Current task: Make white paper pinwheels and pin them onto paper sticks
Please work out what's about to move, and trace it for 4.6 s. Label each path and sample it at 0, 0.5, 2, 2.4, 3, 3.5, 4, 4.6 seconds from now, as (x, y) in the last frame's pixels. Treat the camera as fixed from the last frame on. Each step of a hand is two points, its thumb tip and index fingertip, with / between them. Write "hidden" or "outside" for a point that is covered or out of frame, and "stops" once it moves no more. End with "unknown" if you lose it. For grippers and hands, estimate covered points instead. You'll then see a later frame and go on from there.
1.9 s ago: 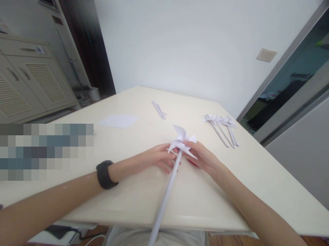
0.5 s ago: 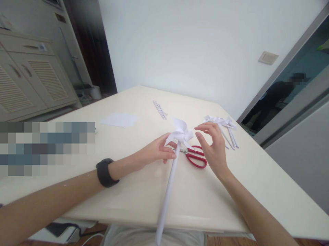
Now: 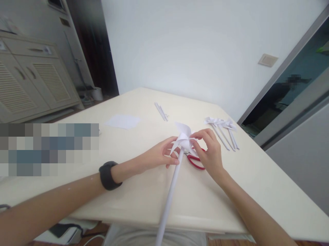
white paper pinwheel on a stick: (181, 154) (181, 156) (176, 144) (176, 146) (172, 140) (172, 142) stops
left hand: (182, 163)/(186, 143) (180, 164)/(185, 148) (177, 149)/(177, 136) (177, 151)/(177, 138) (173, 141)/(170, 128) (173, 142)/(170, 128) stops
right hand: (195, 140)/(192, 139) (193, 142)/(189, 143) (176, 166)/(173, 170) (176, 167)/(171, 171) (191, 148)/(186, 141) (176, 155)/(171, 167) (194, 143)/(191, 139) (181, 157)/(179, 162)

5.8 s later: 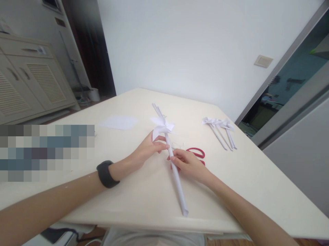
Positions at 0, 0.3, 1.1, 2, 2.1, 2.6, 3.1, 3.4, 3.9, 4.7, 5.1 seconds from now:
white paper pinwheel on a stick: (169, 146) (170, 147) (169, 143) (171, 138) (170, 138) (168, 139) (168, 139) (168, 139) (168, 135) (171, 134) (172, 133)
left hand: (170, 145)/(168, 132) (170, 145)/(168, 132) (162, 133)/(163, 134) (154, 121)/(166, 124) (156, 122)/(165, 124) (159, 125)/(163, 129) (160, 127)/(164, 129) (161, 127)/(166, 127) (160, 126)/(164, 125) (161, 127)/(166, 126) (157, 128)/(162, 129)
right hand: (172, 158)/(171, 163) (171, 161)/(170, 162) (177, 163)/(169, 163) (180, 157)/(182, 162) (181, 158)/(182, 162) (180, 159)/(177, 160) (179, 158)/(175, 157) (179, 158)/(175, 157) (184, 153)/(179, 151) (187, 147)/(182, 150) (191, 145)/(182, 146)

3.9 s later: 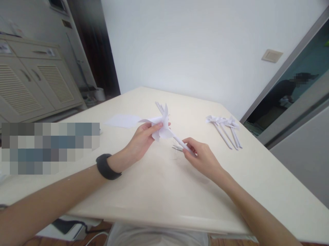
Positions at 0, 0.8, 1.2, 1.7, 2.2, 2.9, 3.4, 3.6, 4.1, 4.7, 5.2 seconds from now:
white paper pinwheel on a stick: (171, 133) (174, 132) (175, 131) (174, 132) (175, 134) (175, 133) (180, 139) (182, 142) (182, 143) (180, 144) (180, 140)
left hand: (163, 124)/(167, 123) (164, 125)/(169, 124) (160, 126)/(165, 127) (163, 129)/(166, 125) (164, 128)/(166, 130) (165, 130)/(168, 128) (173, 138)/(175, 139) (175, 140)/(178, 143) (177, 145)/(179, 146) (176, 146)/(179, 146) (173, 140)/(174, 141)
right hand: (187, 151)/(182, 149) (190, 146)/(185, 148) (194, 144)/(185, 145) (194, 146)/(182, 146) (194, 148)/(183, 151) (189, 145)/(185, 152) (190, 144)/(187, 129) (183, 152)/(181, 135) (188, 148)/(182, 139) (186, 151)/(179, 141) (186, 152)/(187, 133)

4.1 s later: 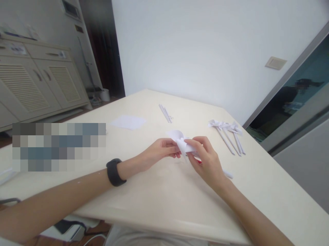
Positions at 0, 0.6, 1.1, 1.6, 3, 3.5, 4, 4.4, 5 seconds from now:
white paper pinwheel on a stick: (186, 147) (183, 147) (183, 144) (182, 142) (176, 136) (175, 136) (178, 132) (178, 132) (183, 147)
left hand: (181, 148)/(183, 149) (180, 149)/(182, 150) (177, 143)/(178, 145) (174, 141)/(175, 143) (168, 135)/(168, 138) (169, 133)/(168, 138) (169, 134)/(168, 137) (169, 133)/(167, 137) (171, 148)/(174, 151)
right hand: (191, 151)/(186, 142) (189, 155)/(183, 145) (190, 156)/(191, 136) (194, 152)/(193, 153) (195, 151)/(192, 152) (195, 150)/(192, 153) (197, 148)/(194, 150) (197, 148)/(194, 150) (192, 156)/(185, 138)

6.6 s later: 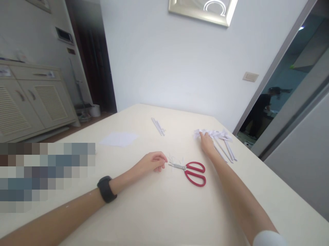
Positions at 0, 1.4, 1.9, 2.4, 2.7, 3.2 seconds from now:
right hand: (205, 138)/(201, 132) (153, 192)/(147, 193) (119, 226)/(110, 209) (103, 231)/(89, 222) (108, 225)/(101, 216) (153, 147)/(145, 149)

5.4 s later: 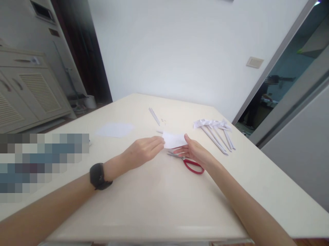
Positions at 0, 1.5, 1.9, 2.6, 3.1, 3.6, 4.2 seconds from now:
white paper square: (175, 140) (169, 147) (169, 149) (169, 151) (174, 152) (175, 149) (175, 149)
left hand: (162, 153)/(164, 154) (169, 153)/(176, 152) (169, 154)/(175, 153) (172, 160)/(175, 156) (170, 167)/(170, 162) (171, 164)/(168, 163) (171, 158)/(169, 160)
right hand: (185, 137)/(175, 143) (181, 155)/(166, 144) (177, 160)/(164, 145) (173, 158)/(170, 143) (176, 157)/(173, 149) stops

